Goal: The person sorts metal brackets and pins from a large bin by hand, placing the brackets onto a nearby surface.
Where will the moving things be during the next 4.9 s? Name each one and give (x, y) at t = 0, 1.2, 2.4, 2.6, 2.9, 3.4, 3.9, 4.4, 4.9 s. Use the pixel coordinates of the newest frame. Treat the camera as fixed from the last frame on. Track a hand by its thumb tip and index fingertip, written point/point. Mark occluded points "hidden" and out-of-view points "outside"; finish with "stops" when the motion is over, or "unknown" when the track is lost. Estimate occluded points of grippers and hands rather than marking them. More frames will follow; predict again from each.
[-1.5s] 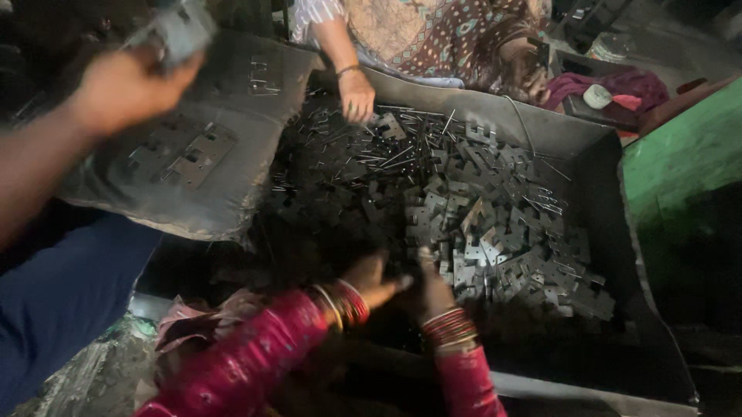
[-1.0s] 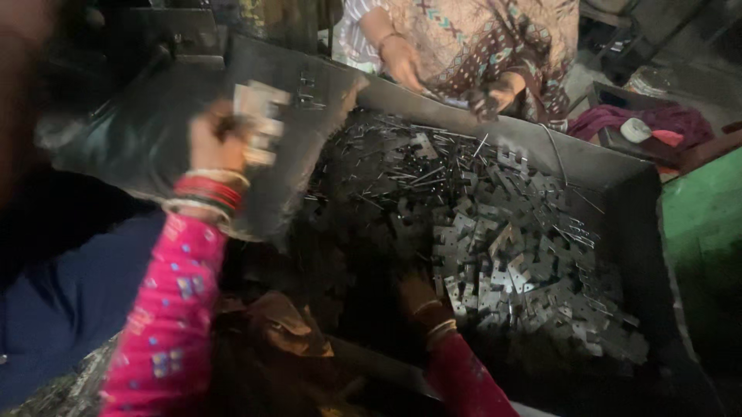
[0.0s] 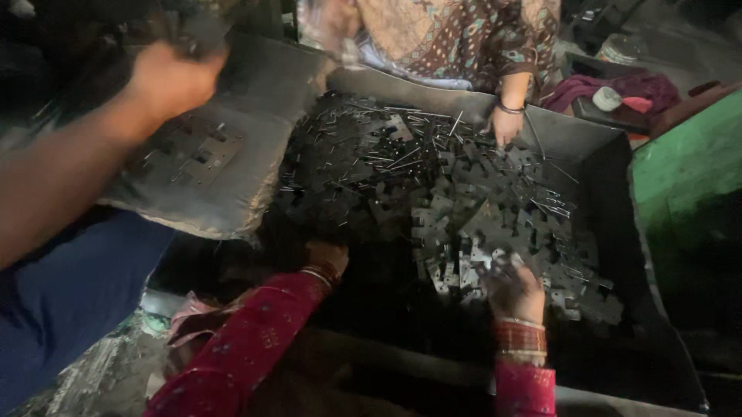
notched metal hinge bracket: hidden (388, 216) (405, 232) (351, 178) (217, 143) (211, 145) hidden hidden hidden
notched metal hinge bracket: hidden hidden hidden hidden (479, 286) (464, 308) (429, 287) hidden hidden
left hand: (342, 252)/(339, 251) (366, 231)/(379, 212) (387, 249)/(390, 227) (326, 207)/(334, 187) (232, 157)/(221, 132) (354, 247)/(348, 244) (315, 240)/(311, 242) (191, 325)/(190, 325) (169, 360)/(165, 358)
right hand: (504, 261)/(504, 257) (462, 266)/(464, 262) (413, 326)/(427, 307) (429, 303)/(439, 298) (464, 282)/(465, 277) (481, 297)/(476, 285) (416, 288)/(428, 282) (301, 323)/(308, 326) (287, 329)/(291, 330)

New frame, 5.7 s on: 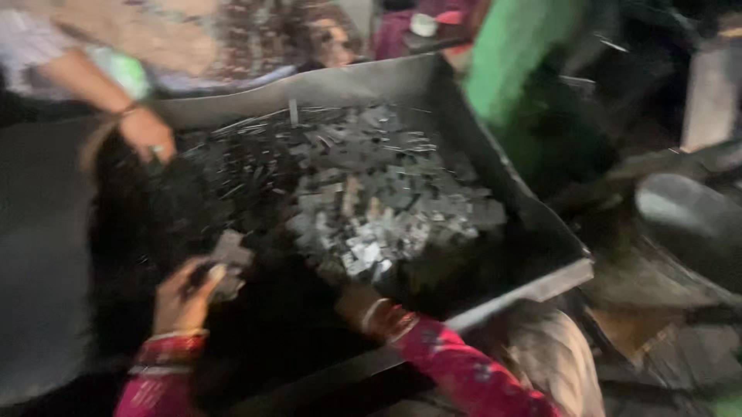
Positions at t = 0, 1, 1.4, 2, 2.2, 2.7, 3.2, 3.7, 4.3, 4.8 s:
notched metal hinge bracket: (230, 261) (402, 278) (182, 151) (146, 174) stops
notched metal hinge bracket: hidden hidden hidden hidden hidden hidden hidden (338, 210) (331, 187) (332, 200)
left hand: (217, 273)/(215, 263) (398, 292)/(399, 254) (201, 198)/(190, 169) (304, 228)/(303, 228) (297, 233)/(297, 237) (303, 232)/(303, 236) (307, 235)/(307, 237) (338, 210)/(329, 200) (325, 215)/(327, 194) (322, 212)/(323, 192)
right hand: (344, 313)/(345, 311) (417, 251)/(400, 248) (370, 273)/(367, 266) (385, 271)/(381, 255) (440, 259)/(438, 252) (435, 247)/(427, 233) (377, 273)/(378, 262) (451, 255)/(442, 249) (399, 248)/(414, 230) (471, 237)/(473, 227)

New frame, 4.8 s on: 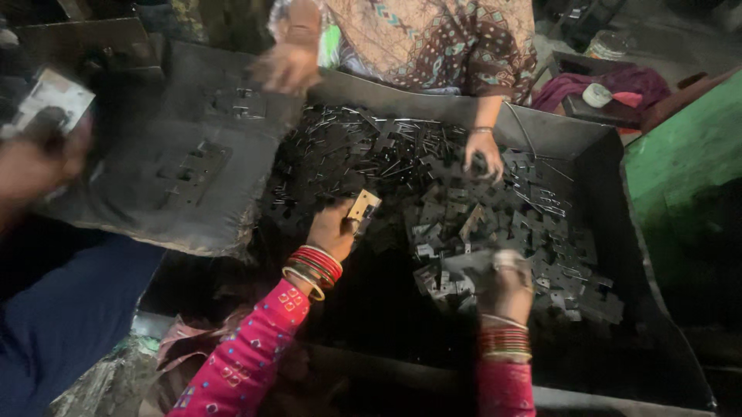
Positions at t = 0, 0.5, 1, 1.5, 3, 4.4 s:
notched metal hinge bracket: (363, 211) (214, 136) (209, 168) (209, 168) hidden hidden
left hand: (354, 221)/(357, 202) (211, 153)/(205, 149) (352, 203)/(349, 205) (366, 235)/(362, 227) (328, 220)/(332, 201) (377, 256)/(383, 246)
right hand: (496, 260)/(499, 251) (516, 267)/(485, 262) (418, 268)/(426, 252) (419, 270)/(422, 257) (447, 286)/(464, 276) (401, 280)/(405, 272)

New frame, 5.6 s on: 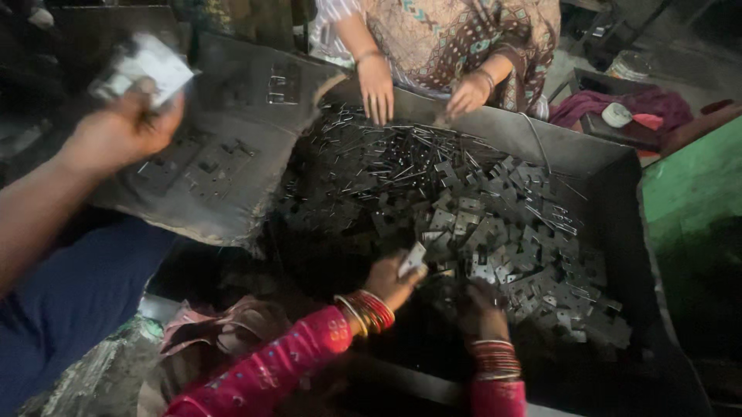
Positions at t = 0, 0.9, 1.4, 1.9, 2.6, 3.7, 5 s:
notched metal hinge bracket: (412, 259) (220, 141) (229, 165) (229, 165) hidden hidden hidden
notched metal hinge bracket: hidden hidden hidden hidden (377, 244) (326, 190) (228, 168)
left hand: (423, 274)/(420, 266) (246, 156)/(231, 145) (316, 228)/(310, 209) (306, 218)/(304, 220) (381, 218)/(382, 229) (338, 198)/(330, 188) (373, 220)/(374, 210)
right hand: (461, 298)/(459, 288) (433, 297)/(454, 298) (474, 285)/(472, 279) (395, 280)/(400, 280) (467, 299)/(462, 291) (441, 295)/(463, 284) (401, 275)/(401, 257)

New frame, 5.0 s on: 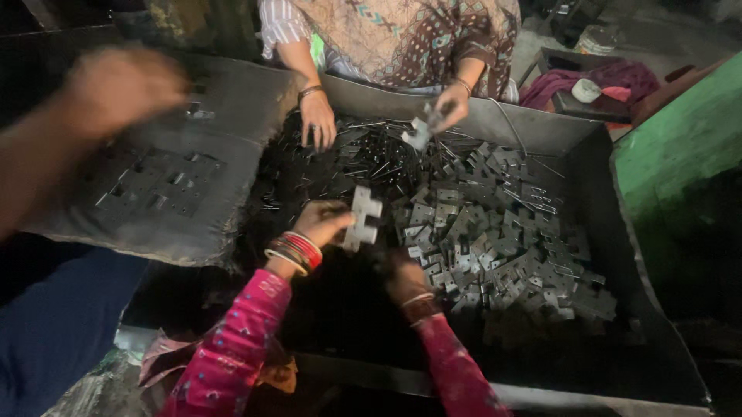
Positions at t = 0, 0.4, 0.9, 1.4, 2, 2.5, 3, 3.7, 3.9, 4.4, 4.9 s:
notched metal hinge bracket: (363, 219) (365, 215) (409, 258) (410, 253) (272, 155) (225, 154) (219, 156) hidden hidden hidden hidden
notched metal hinge bracket: hidden hidden hidden hidden hidden hidden hidden (354, 227) (354, 224) (344, 225) (417, 276)
left hand: (351, 219)/(352, 209) (346, 198)/(363, 198) (398, 265)/(401, 256) (399, 260)/(405, 248) (261, 183)/(261, 161) (250, 173)/(224, 151) (311, 232)/(316, 221) (346, 222)/(344, 219) (344, 219)/(330, 212) (349, 208)/(350, 201) (407, 303)/(418, 277)
right hand: (387, 270)/(386, 252) (482, 274)/(471, 263) (433, 276)/(430, 269) (423, 281)/(437, 277) (456, 284)/(467, 274) (461, 275)/(463, 273) (459, 293)/(467, 285) (429, 294)/(431, 299) (416, 302)/(425, 303) (495, 289)/(495, 281) (436, 276)/(416, 283)

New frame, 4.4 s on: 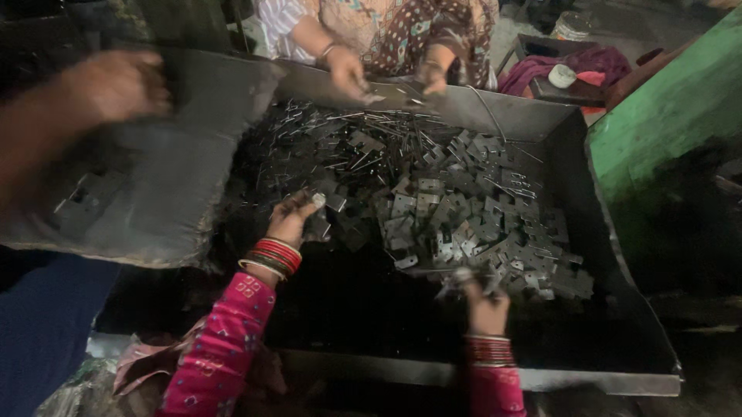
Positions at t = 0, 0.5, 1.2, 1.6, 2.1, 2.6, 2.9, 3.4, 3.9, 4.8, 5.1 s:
notched metal hinge bracket: (315, 218) (392, 265) (350, 202) (166, 161) (140, 164) hidden hidden hidden hidden hidden hidden
left hand: (318, 200)/(319, 193) (382, 293)/(392, 266) (336, 226)/(341, 204) (166, 186)/(162, 163) (283, 206)/(275, 206) (254, 243)/(244, 247) (281, 220)/(270, 228) (293, 220)/(274, 222) (300, 215)/(271, 195) (310, 214)/(303, 201) (281, 198)/(274, 188)
right hand: (467, 273)/(468, 265) (410, 263)/(391, 272) (458, 261)/(463, 256) (467, 253)/(457, 258) (451, 264)/(457, 254) (395, 291)/(420, 268) (306, 308)/(327, 267) (328, 273)/(317, 238) (276, 300)/(248, 273) (304, 307)/(274, 289) (384, 288)/(357, 267)

